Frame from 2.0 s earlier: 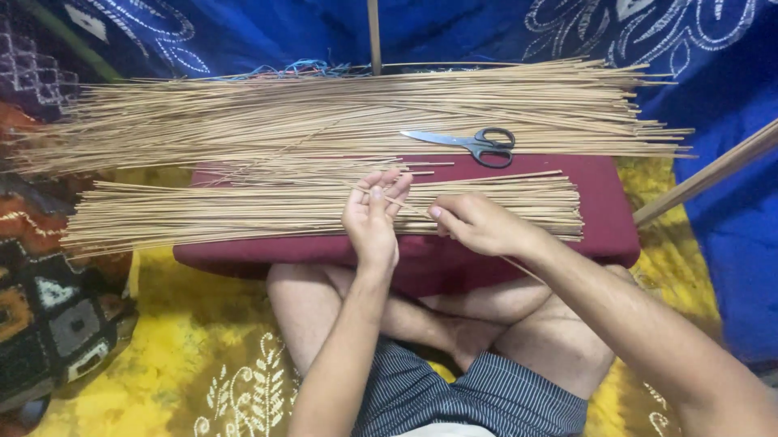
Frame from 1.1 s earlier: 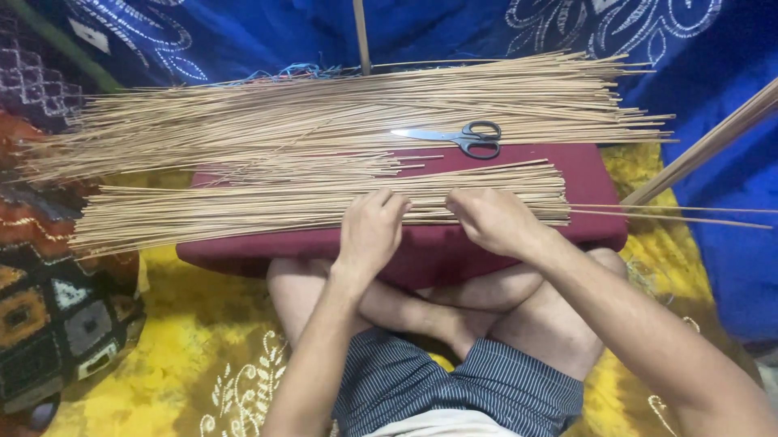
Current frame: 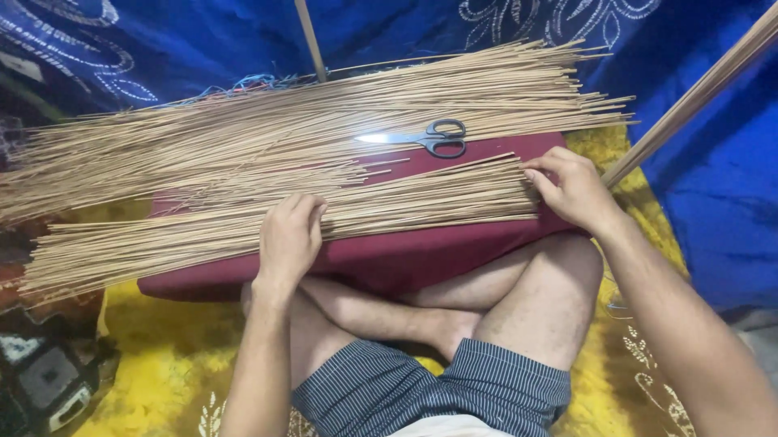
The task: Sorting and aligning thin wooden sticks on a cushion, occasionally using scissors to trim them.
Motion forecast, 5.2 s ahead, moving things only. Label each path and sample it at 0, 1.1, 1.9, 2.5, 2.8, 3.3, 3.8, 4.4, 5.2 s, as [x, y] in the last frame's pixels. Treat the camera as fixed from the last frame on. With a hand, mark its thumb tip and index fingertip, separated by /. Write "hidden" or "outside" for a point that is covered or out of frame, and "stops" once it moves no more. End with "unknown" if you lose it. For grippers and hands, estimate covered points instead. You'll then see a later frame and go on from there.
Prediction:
black-handled scissors: [422, 138] [422, 138] [422, 138] [422, 138] [422, 138] [415, 147] [438, 162] stops
left hand: [321, 207]/[324, 208] [328, 204]/[326, 203] [325, 212]/[324, 207] [233, 177]/[232, 171] [233, 166]/[238, 168] [277, 186]/[281, 187] [315, 204]/[316, 198] [364, 245]/[354, 198] [350, 233]/[344, 199]
right hand: [530, 177]/[526, 171] [535, 179]/[539, 170] [559, 169]/[553, 165] [370, 149]/[373, 154] [387, 141]/[390, 143] [420, 155]/[415, 141] [444, 167]/[443, 158] [425, 242]/[420, 182] [421, 236]/[419, 187]

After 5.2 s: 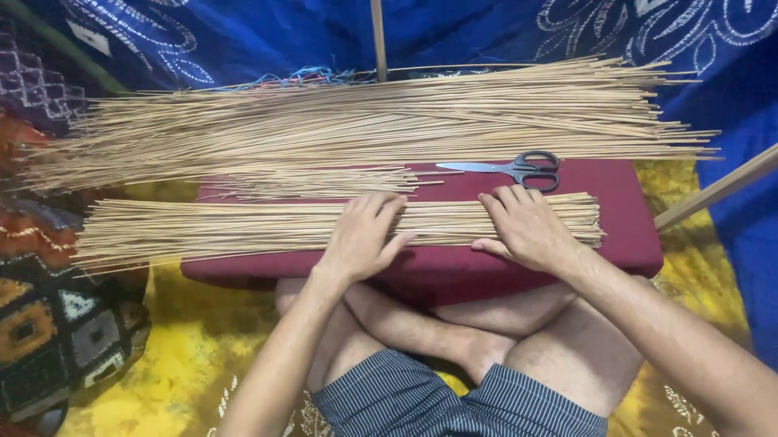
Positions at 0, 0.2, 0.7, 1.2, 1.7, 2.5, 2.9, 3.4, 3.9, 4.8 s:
left hand: [405, 235]/[403, 200] [332, 191]/[343, 182] [298, 186]/[306, 172] [323, 186]/[329, 175] [308, 196]/[312, 168] [314, 203]/[316, 174] [320, 185]/[324, 173] [323, 183]/[322, 179] [315, 194]/[320, 173] [316, 200]/[326, 177]

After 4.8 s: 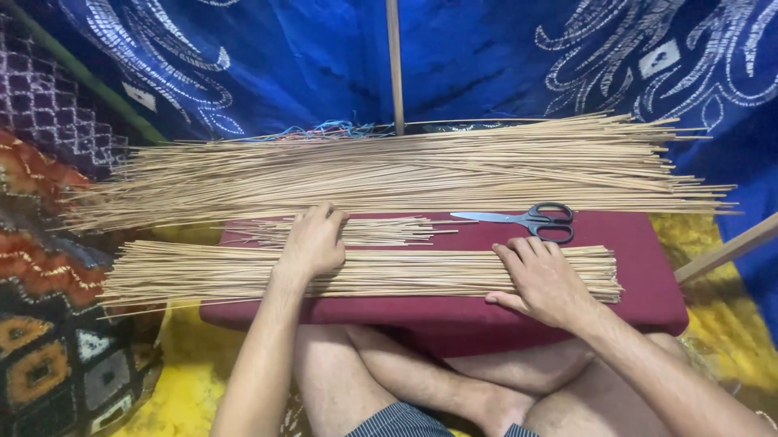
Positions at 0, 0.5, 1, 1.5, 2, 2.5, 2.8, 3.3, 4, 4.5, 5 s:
bundle of trimmed wooden sticks: [362, 273] [356, 265] [346, 270] [348, 270] [352, 268] [349, 266] [344, 263] [352, 263] stops
left hand: [333, 241]/[344, 218] [453, 291]/[444, 239] [456, 282]/[444, 236] [458, 284]/[445, 237] [460, 286]/[445, 237] [458, 287]/[443, 236] [458, 291]/[444, 238] [457, 297]/[445, 237] [386, 164]/[388, 154] [395, 158]/[391, 155] [404, 165]/[401, 164]
right hand: [490, 298]/[495, 246] [486, 292]/[493, 238] [504, 280]/[523, 226] [641, 244]/[604, 219] [656, 244]/[621, 215] [576, 260]/[576, 229] [565, 268]/[569, 233] [533, 253]/[537, 220] [461, 174]/[462, 167] [452, 161]/[453, 158] [473, 169]/[470, 165]

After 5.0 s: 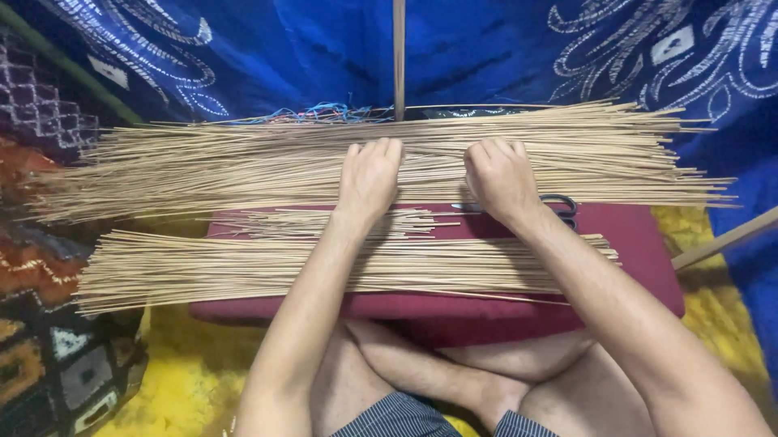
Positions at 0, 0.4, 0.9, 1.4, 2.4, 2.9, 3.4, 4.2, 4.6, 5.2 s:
pair of thin wooden sticks: hidden [437, 239] [393, 263] [355, 264] [353, 283] [354, 263] [371, 257] [417, 279] [503, 272] [599, 292]
left hand: [400, 158]/[396, 158] [421, 252]/[428, 244] [460, 270]/[466, 264] [416, 264]/[419, 259] [425, 297]/[430, 285] [436, 273]/[439, 256] [456, 269]/[458, 263] [500, 286]/[505, 272] [443, 277]/[440, 269] [454, 266]/[454, 256]
right hand: [472, 162]/[470, 158] [496, 242]/[493, 237] [495, 268]/[495, 264] [611, 263]/[606, 256] [605, 299]/[607, 290] [628, 262]/[628, 244] [624, 250]/[653, 224] [520, 293]/[515, 285] [584, 280]/[583, 270] [572, 290]/[564, 284]

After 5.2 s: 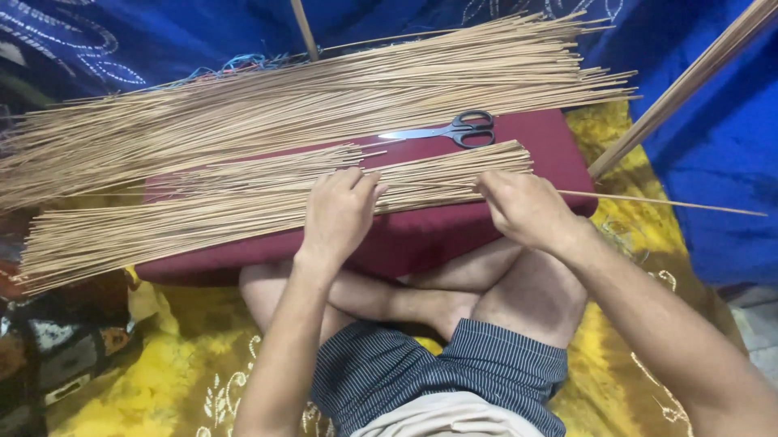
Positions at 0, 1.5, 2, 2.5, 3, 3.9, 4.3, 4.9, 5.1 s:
black-handled scissors: [449, 130] [449, 130] [449, 130] [449, 130] [449, 130] [460, 121] [377, 133] [359, 143] [361, 143]
pair of thin wooden sticks: [511, 188] [555, 254] [551, 249] [532, 233] [487, 229] [486, 236] [488, 239] [470, 251] [473, 255]
left hand: [381, 186]/[379, 177] [366, 194]/[363, 193] [345, 195]/[345, 192] [358, 191]/[355, 174] [326, 167]/[330, 152] [331, 171]/[329, 160] [338, 175]/[339, 162] [345, 174]/[349, 159] [347, 176]/[352, 160]
right hand: [491, 193]/[485, 191] [437, 220]/[421, 205] [445, 209]/[418, 201] [431, 194]/[410, 198] [401, 188]/[387, 186] [489, 132]/[484, 116] [391, 156]/[416, 137] [372, 152]/[394, 128] [376, 150]/[395, 125]

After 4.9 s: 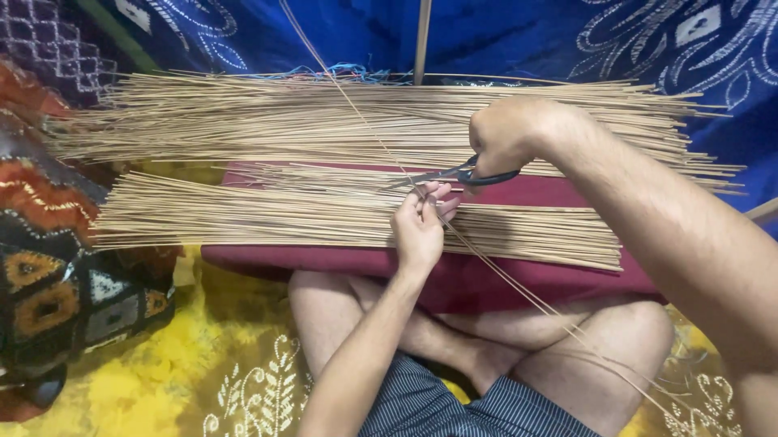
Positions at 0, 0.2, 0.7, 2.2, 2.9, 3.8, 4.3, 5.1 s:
black-handled scissors: [456, 174] [458, 173] [456, 169] [496, 158] stops
pair of thin wooden sticks: [547, 312] [550, 317] [555, 328] [656, 243] [552, 219] hidden hidden hidden
left hand: [429, 198]/[437, 185] [430, 201]/[439, 186] [434, 205]/[443, 190] [382, 186]/[327, 162] [405, 214]/[396, 210] [419, 211]/[423, 211] [425, 217]/[422, 219] [431, 230]/[432, 206]
right hand: [471, 188]/[501, 168] [477, 187]/[503, 165] [478, 189]/[494, 159] [501, 213]/[497, 214] [563, 223]/[558, 228] [636, 230]/[634, 218] [630, 231]/[630, 219] [597, 247]/[642, 201]

